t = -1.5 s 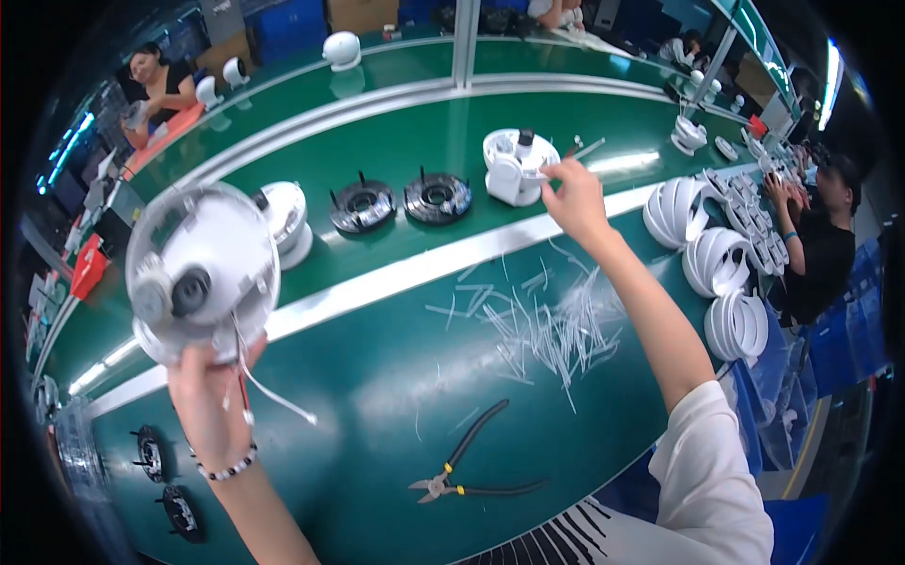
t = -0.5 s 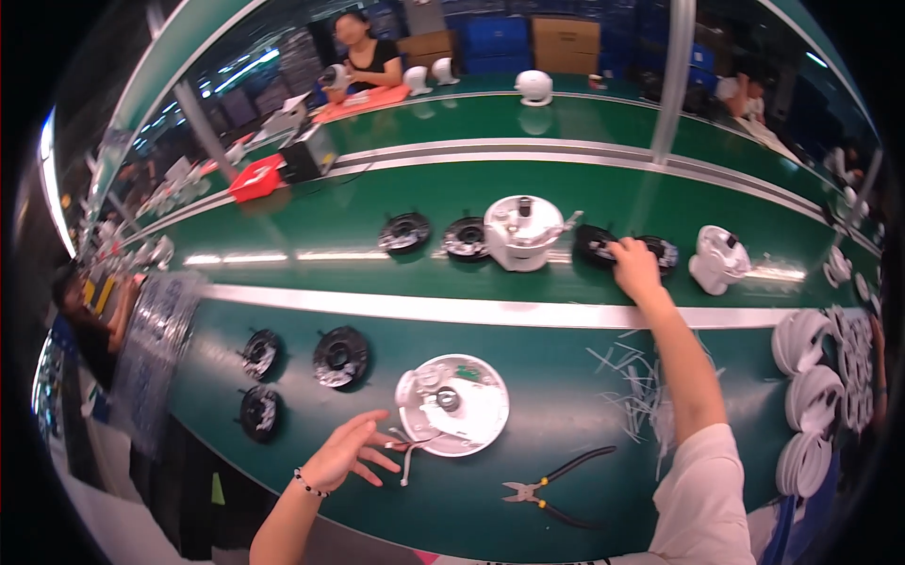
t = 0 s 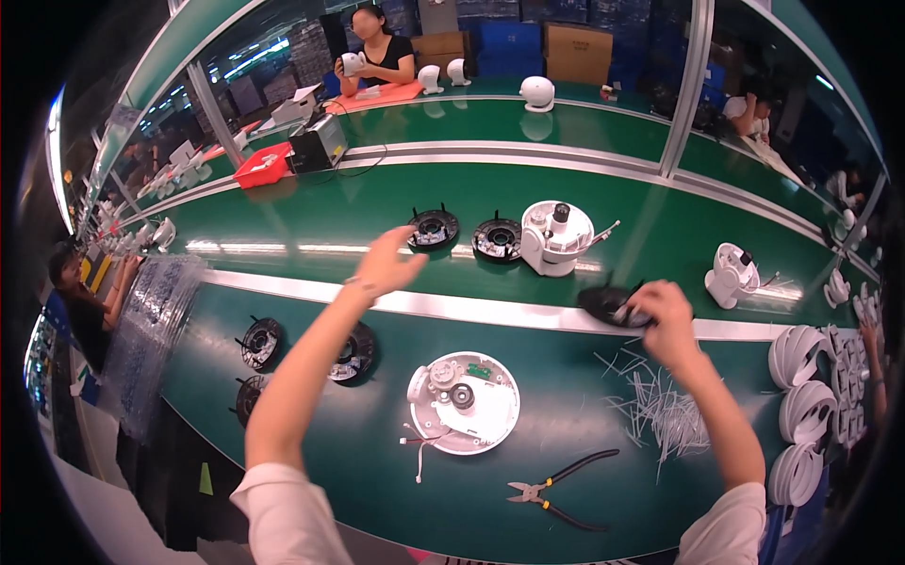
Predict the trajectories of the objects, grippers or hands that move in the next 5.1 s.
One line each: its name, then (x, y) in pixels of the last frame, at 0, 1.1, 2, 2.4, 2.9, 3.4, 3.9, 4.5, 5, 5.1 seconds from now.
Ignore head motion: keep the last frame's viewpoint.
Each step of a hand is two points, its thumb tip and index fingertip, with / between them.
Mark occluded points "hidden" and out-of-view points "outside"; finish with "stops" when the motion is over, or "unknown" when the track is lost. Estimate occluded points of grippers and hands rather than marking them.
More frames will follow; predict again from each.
white camera housing with lens and wires: (731, 275) (731, 275) (731, 275) (787, 288) (802, 247) (581, 348) (562, 344) stops
black disc with circuit board: (608, 302) (480, 333) (410, 355) (410, 355) (410, 355) hidden hidden hidden hidden hidden
black disc with circuit board: (636, 308) (548, 314) (471, 330) stops
black disc with circuit board: (433, 229) (451, 228) (284, 304) (290, 306) (300, 311) (317, 317) stops
black disc with circuit board: (498, 239) (490, 249) (309, 310) (315, 313) (327, 317) (344, 324) stops
cutting pliers with black and yellow handles: (547, 490) (547, 490) (547, 490) (547, 490) (547, 490) (547, 490) (550, 491) (659, 348) (617, 331) (613, 330)
left hand: (426, 260)/(416, 229) (467, 254)/(475, 237) (278, 316)/(284, 302) (270, 286)/(284, 265) (459, 269)/(480, 238) (556, 328)/(532, 296) (565, 289)/(563, 272) (560, 294)/(564, 291) (568, 292)/(565, 292) (571, 291)/(569, 291)
right hand: (654, 319)/(637, 303) (510, 367)/(500, 334) (664, 275)/(661, 266) (771, 302)/(781, 288) (783, 275)/(800, 256) (583, 385)/(586, 367) (589, 537)/(562, 485) (680, 378)/(682, 347) (642, 353)/(645, 331) (640, 357)/(642, 335)

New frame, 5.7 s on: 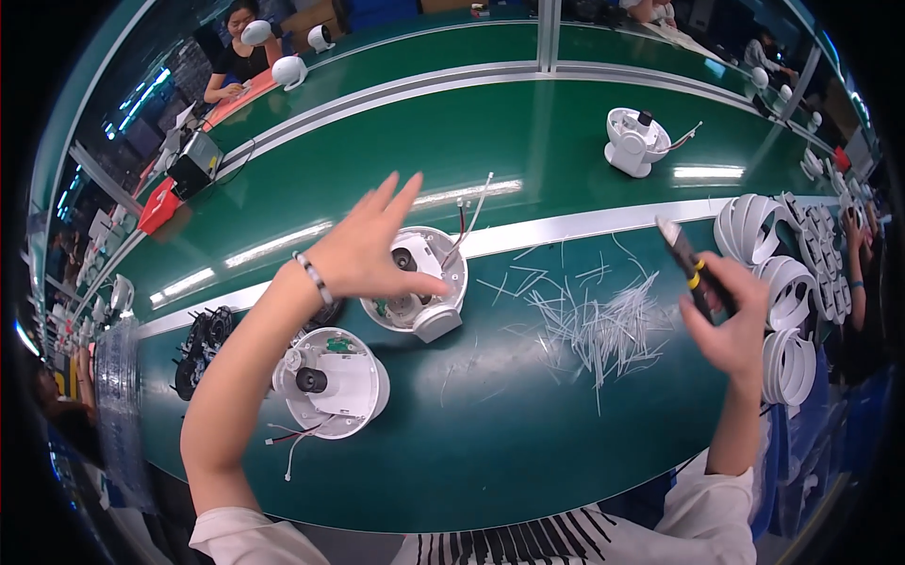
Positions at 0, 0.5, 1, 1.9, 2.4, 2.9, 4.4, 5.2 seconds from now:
white camera housing with lens and wires: (417, 281) (405, 189) (592, 145) stops
white camera housing with lens and wires: (636, 141) (636, 141) (636, 141) (604, 162) (599, 184) (610, 187) (422, 153) (594, 133)
cutting pliers with black and yellow handles: (694, 274) (673, 292) (686, 342) (698, 268) (661, 299) (670, 296) (583, 419) (534, 411)
left hand: (437, 288)/(413, 187) (407, 164)/(394, 152) (625, 104)/(604, 39) (594, 204)/(649, 160) (563, 260)/(645, 229) (583, 258)/(650, 237) (426, 172)/(383, 145) (316, 478)/(290, 460)
right hand: (687, 295)/(694, 256) (676, 318)/(684, 283) (690, 354)/(706, 309) (701, 298)/(712, 264) (673, 344)/(681, 300) (675, 341)/(683, 294) (596, 431)/(588, 399) (371, 407)/(358, 401)

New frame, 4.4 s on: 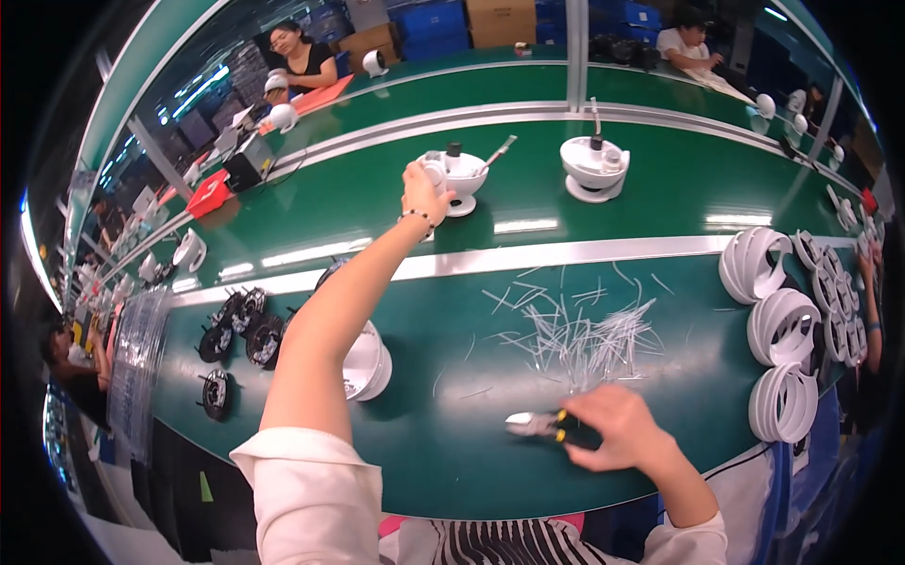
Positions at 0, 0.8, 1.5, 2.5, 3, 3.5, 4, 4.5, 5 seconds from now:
white camera housing with lens and wires: (363, 362) (321, 356) (329, 349) (353, 371) (367, 387) (364, 371) (375, 189) (369, 196) (369, 196)
white camera housing with lens and wires: (454, 179) (626, 171) stops
cutting pliers with black and yellow handles: (560, 425) (515, 411) stops
left hand: (455, 196)/(420, 168) (308, 433)/(290, 413) (312, 411)/(319, 383) (331, 413)/(338, 393) (337, 429)/(324, 387) (341, 424)/(325, 376) (158, 385)/(327, 501) (126, 488)/(281, 561) outside
right hand: (574, 442)/(567, 407) (369, 378)/(360, 374) (394, 435)/(365, 398) (401, 450)/(363, 422) (387, 452)/(363, 427) (385, 429)/(374, 412) (474, 207)/(477, 200) (511, 236)/(496, 195) (470, 315)/(452, 293)

